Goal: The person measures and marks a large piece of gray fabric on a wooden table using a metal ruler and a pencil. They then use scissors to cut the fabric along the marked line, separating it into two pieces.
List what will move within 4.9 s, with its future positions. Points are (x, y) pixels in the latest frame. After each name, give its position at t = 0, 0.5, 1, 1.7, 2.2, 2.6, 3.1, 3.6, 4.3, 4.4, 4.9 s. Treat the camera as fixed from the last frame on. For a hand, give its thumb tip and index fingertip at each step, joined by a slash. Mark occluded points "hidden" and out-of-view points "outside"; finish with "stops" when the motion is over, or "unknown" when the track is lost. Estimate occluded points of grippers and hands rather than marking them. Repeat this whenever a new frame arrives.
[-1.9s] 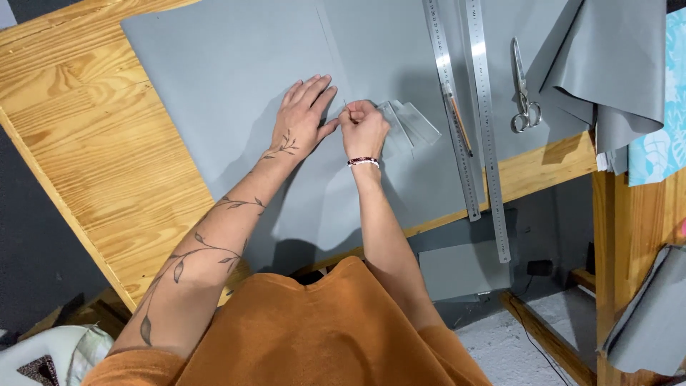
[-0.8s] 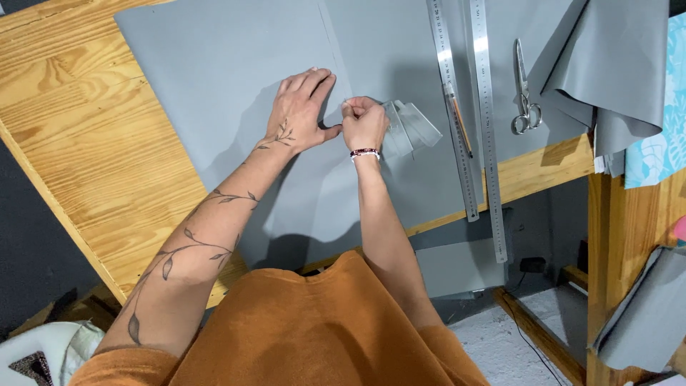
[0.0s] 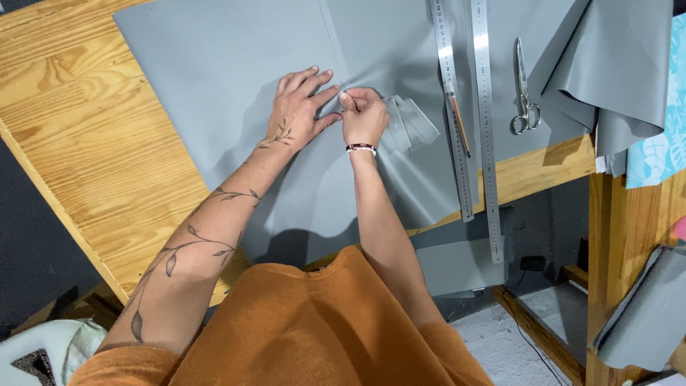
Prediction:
left hand: (342, 117)/(338, 89) (342, 123)/(344, 96) (346, 134)/(351, 102) (333, 125)/(331, 96) (320, 52)/(314, 7) (315, 43)/outside (317, 48)/outside (319, 55)/(313, 8) (324, 66)/(314, 14) (325, 67)/(315, 17) (323, 53)/(314, 30)
right hand: (344, 96)/(348, 97) (385, 155)/(392, 160) (409, 153)/(412, 158) (412, 178)/(411, 178) (349, 101)/(349, 104) (326, 46)/(325, 47) (328, 47)/(329, 53) (329, 48)/(324, 51) (328, 49)/(330, 51) stops

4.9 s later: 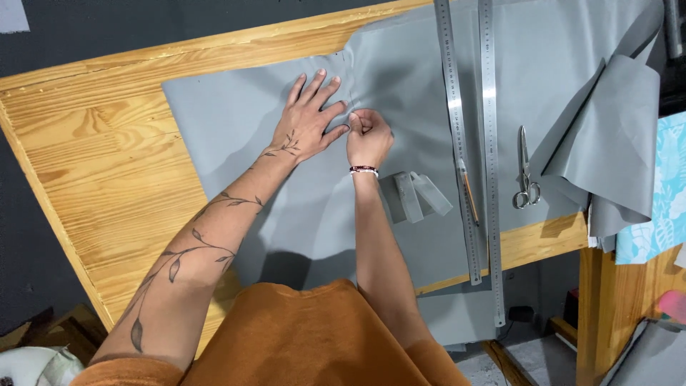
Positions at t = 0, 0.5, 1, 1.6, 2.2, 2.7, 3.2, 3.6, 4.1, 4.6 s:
clear plastic pin box: (421, 196) (421, 196) (421, 196) (421, 196) (421, 196) (421, 196) (421, 196) (421, 196) (443, 206) (456, 234)
left hand: (349, 127)/(343, 107) (348, 128)/(345, 91) (348, 136)/(345, 77) (344, 191)/(349, 164) (344, 284)/(351, 265) (353, 312)/(357, 296) (394, 311)/(395, 297) (393, 297)/(396, 285) (404, 214)/(418, 202) (436, 238)/(436, 218)
right hand: (354, 118)/(355, 119) (357, 121)/(366, 128) (353, 190)/(361, 196) (400, 244)/(406, 248) (438, 265)/(443, 267) (446, 275)/(449, 273) (474, 247)/(477, 244) (464, 233)/(469, 225) (434, 213)/(451, 192) (446, 251)/(463, 231)

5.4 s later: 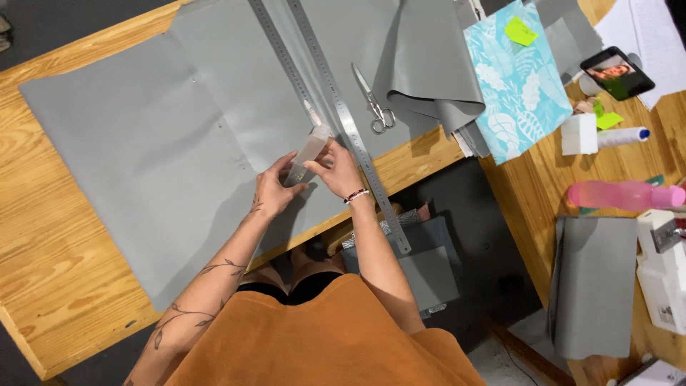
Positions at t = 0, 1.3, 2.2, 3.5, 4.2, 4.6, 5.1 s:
metal scissors: (373, 102) (354, 108) (254, 196) (307, 267) (296, 263) stops
clear plastic pin box: (307, 157) (127, 199) (14, 228) (28, 269) stops
left hand: (307, 188)/(296, 154) (158, 209)/(128, 199) (74, 232)/(28, 229) (258, 239)/(244, 219) (255, 242)/(240, 224) stops
right hand: (303, 166)/(311, 148) (358, 135)/(363, 131) (241, 218)/(264, 228) (303, 287)/(319, 297) (291, 284)/(308, 296) stops

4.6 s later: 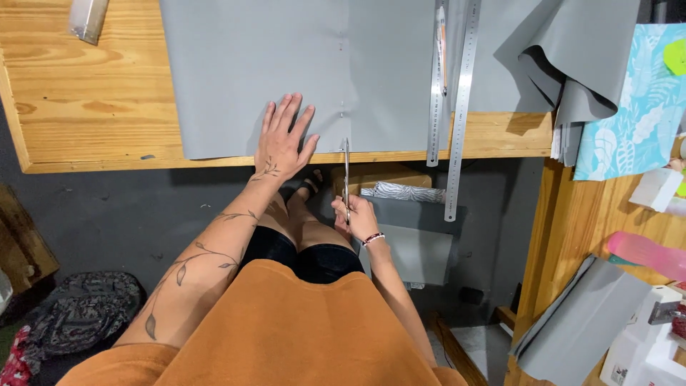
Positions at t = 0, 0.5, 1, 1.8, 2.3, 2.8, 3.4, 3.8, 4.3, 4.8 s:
metal scissors: (347, 180) (347, 180) (346, 179) (346, 179) (346, 179) (345, 178) (346, 169) (346, 164) (346, 159) (345, 148)
right hand: (330, 201)/(339, 218) (330, 198)/(339, 216) (329, 196)/(340, 214) (330, 196)/(341, 214) (328, 197)/(340, 216) (327, 195)/(338, 213) (327, 189)/(341, 208) (327, 184)/(341, 201) (325, 179)/(339, 197) (326, 166)/(339, 188)

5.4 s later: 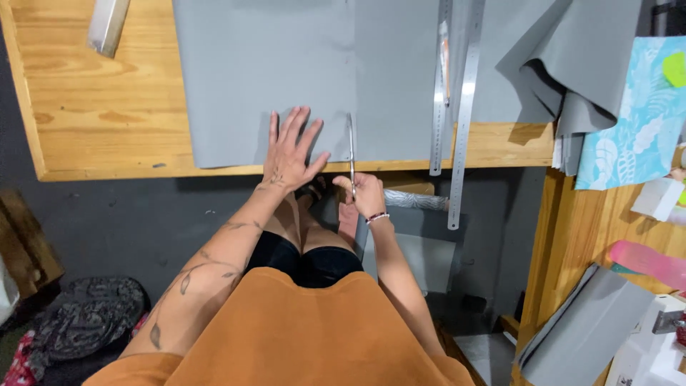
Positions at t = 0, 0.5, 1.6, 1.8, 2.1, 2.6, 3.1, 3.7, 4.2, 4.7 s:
metal scissors: (352, 158) (354, 145) (353, 147) (352, 150) (352, 150) (350, 152) (350, 151) (350, 140) (353, 134) (351, 128)
left hand: (330, 150)/(323, 119) (335, 155)/(332, 155) (336, 155)/(333, 158) (335, 155)/(333, 158) (334, 156)/(333, 158) (334, 157)/(333, 160) (333, 154)/(333, 156) (332, 149)/(332, 149) (318, 119)/(317, 119) (319, 105)/(318, 106)
right hand: (333, 176)/(347, 197) (337, 165)/(346, 188) (334, 166)/(347, 191) (336, 168)/(346, 192) (333, 169)/(346, 193) (332, 171)/(346, 194) (331, 170)/(346, 192) (331, 158)/(347, 182) (334, 153)/(350, 177) (332, 146)/(348, 171)

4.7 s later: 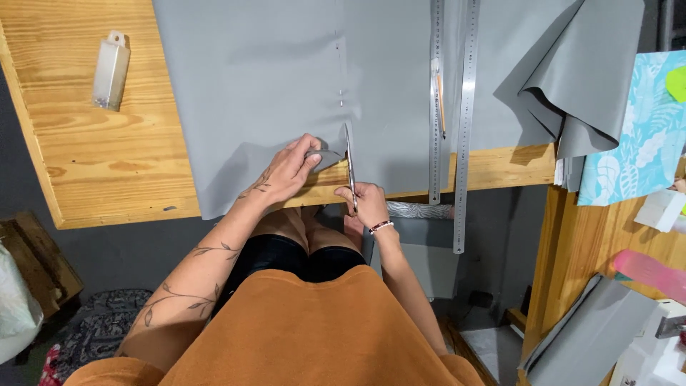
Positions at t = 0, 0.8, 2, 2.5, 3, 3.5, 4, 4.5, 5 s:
metal scissors: (350, 167) (349, 153) (348, 145) (347, 134) (348, 135) (344, 119) (345, 122) (344, 110) (343, 108)
left hand: (318, 154)/(317, 155) (322, 158)/(319, 158) (320, 158)/(317, 161) (319, 157)/(316, 160) (322, 166)/(316, 166) (306, 53)/(307, 42) (327, 43)/(328, 5) stops
right hand: (332, 186)/(349, 208) (331, 174)/(348, 197) (336, 167)/(345, 189) (343, 162)/(346, 175) (343, 163)/(345, 176) (335, 142)/(341, 163) (346, 153)/(345, 165) (342, 143)/(342, 156) (337, 131)/(346, 151)

